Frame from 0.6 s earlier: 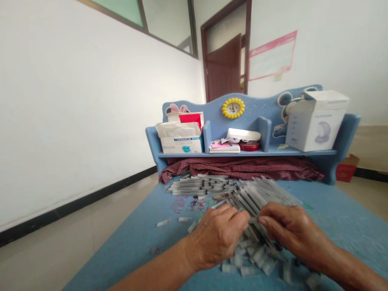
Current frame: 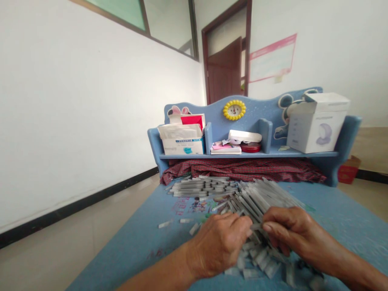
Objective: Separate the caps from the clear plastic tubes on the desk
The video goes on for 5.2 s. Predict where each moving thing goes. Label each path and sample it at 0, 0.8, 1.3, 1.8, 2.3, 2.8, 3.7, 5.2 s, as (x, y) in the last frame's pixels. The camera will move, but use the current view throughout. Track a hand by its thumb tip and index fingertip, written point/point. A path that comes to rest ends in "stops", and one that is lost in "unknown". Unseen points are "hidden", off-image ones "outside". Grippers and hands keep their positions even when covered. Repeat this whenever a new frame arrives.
clear plastic pen tube: (256, 227) (254, 229) (255, 228) (254, 227) (252, 228) (253, 221) (233, 207) hidden
left hand: (249, 233)/(248, 235) (247, 234)/(250, 246) (247, 233)/(250, 245) (248, 232)/(250, 245) (250, 244)/(245, 235) (244, 232)/(240, 231) (229, 214)/(227, 217) unknown
right hand: (261, 226)/(272, 244) (259, 226)/(271, 243) (259, 228)/(263, 236) (259, 224)/(269, 240) (265, 229)/(266, 233) (270, 214)/(270, 212) (280, 209)/(277, 212) unknown

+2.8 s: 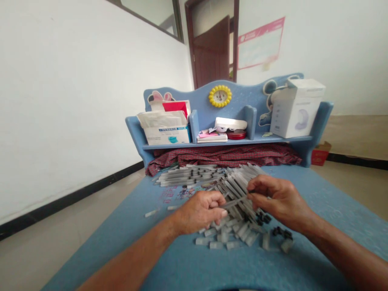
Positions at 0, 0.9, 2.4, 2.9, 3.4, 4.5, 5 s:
clear plastic pen tube: (234, 202) (217, 192) hidden (264, 224) (251, 224) (259, 242) (255, 242)
left hand: (226, 213)/(222, 212) (213, 199)/(211, 202) unknown
right hand: (249, 195)/(250, 193) (259, 190)/(257, 193) unknown

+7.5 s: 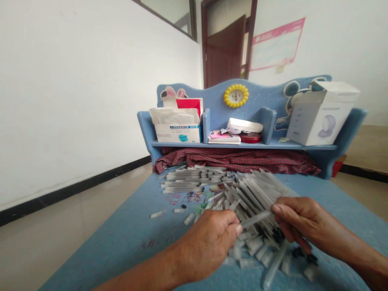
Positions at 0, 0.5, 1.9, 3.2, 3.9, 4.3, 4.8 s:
clear plastic pen tube: (255, 219) (250, 215) (234, 202) (300, 213) hidden hidden hidden
left hand: (240, 230)/(236, 247) (238, 219)/(233, 236) (225, 208)/(219, 213) (196, 239)/(186, 254) (250, 250)/(242, 243) (208, 195)/(206, 197) (188, 194)/(189, 197)
right hand: (271, 207)/(284, 232) (273, 207)/(269, 208) (271, 201)/(266, 195) (306, 214)/(315, 224) (269, 188)/(278, 192) (277, 189)/(287, 193) (275, 191)/(282, 198)

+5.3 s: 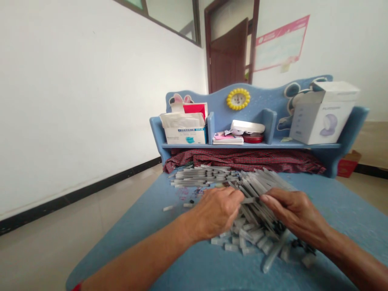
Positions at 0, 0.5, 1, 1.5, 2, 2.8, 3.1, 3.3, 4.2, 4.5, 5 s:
clear plastic pen tube: (250, 200) (253, 208) (250, 207) (250, 206) (250, 208) (251, 205) (223, 188) (218, 189) (232, 193) (250, 206) (245, 214)
left hand: (236, 205)/(236, 206) (241, 214)/(243, 215) (237, 215)/(239, 216) (237, 215)/(239, 218) (240, 215)/(242, 218) (242, 210)/(247, 216) (217, 191)/(217, 196) (215, 192)/(212, 197) (226, 198)/(231, 198) (240, 211)/(244, 210) (225, 221)/(217, 234)
right hand: (263, 197)/(274, 213) (258, 204)/(272, 222) (259, 206)/(265, 220) (255, 206)/(258, 211) (256, 205)/(265, 219) (260, 202)/(264, 199) (277, 179)/(282, 177) (276, 184)/(278, 183) (260, 195)/(260, 194) (254, 212)/(250, 207) (266, 216)/(271, 228)

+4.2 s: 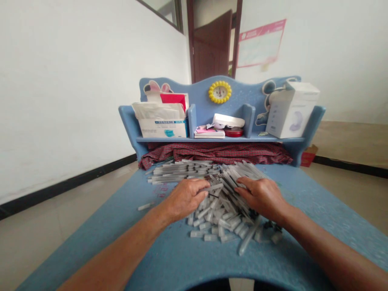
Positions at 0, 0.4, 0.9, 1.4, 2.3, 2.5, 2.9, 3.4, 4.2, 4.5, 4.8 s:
clear plastic pen tube: (212, 188) (229, 199) (224, 207) hidden hidden hidden hidden hidden hidden hidden hidden
clear plastic pen tube: hidden hidden hidden hidden hidden hidden hidden (233, 192) (226, 199) stops
left hand: (206, 193)/(212, 192) (219, 205)/(224, 203) (203, 216)/(195, 230) (167, 239)/(155, 258) (170, 181)/(172, 182) (169, 179)/(173, 182) (173, 178)/(174, 179) (223, 198)/(223, 200) (217, 206)/(218, 209) (217, 209)/(212, 223) (218, 209)/(215, 219)
right hand: (239, 188)/(239, 187) (232, 204)/(229, 200) (242, 207)/(247, 217) (263, 188)/(272, 197) (245, 182)/(252, 187) (247, 183)/(252, 187) (246, 182)/(253, 191) (241, 187)/(253, 203) (235, 195)/(246, 214) (237, 202)/(243, 212) (237, 196)/(244, 215)

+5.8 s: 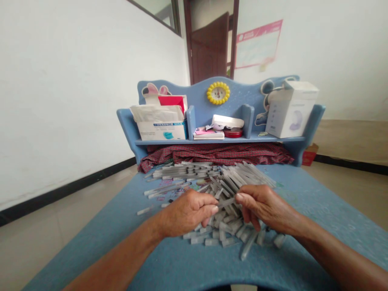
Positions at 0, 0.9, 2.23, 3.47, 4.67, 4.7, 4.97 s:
clear plastic pen tube: (227, 202) (219, 199) (220, 197) (267, 204) hidden hidden hidden
thin black pen refill: hidden (238, 193) hidden (211, 199) (211, 199) (211, 199) hidden
left hand: (219, 211)/(211, 225) (212, 206)/(207, 215) (210, 206)/(212, 211) (172, 234)/(162, 254) (178, 188)/(178, 193) (180, 188)/(180, 193) (214, 200)/(214, 204)
right hand: (234, 200)/(241, 211) (246, 190)/(246, 186) (242, 189)/(238, 185) (268, 203)/(278, 215) (245, 187)/(250, 193) (244, 187)/(249, 192) (241, 187)/(254, 202)

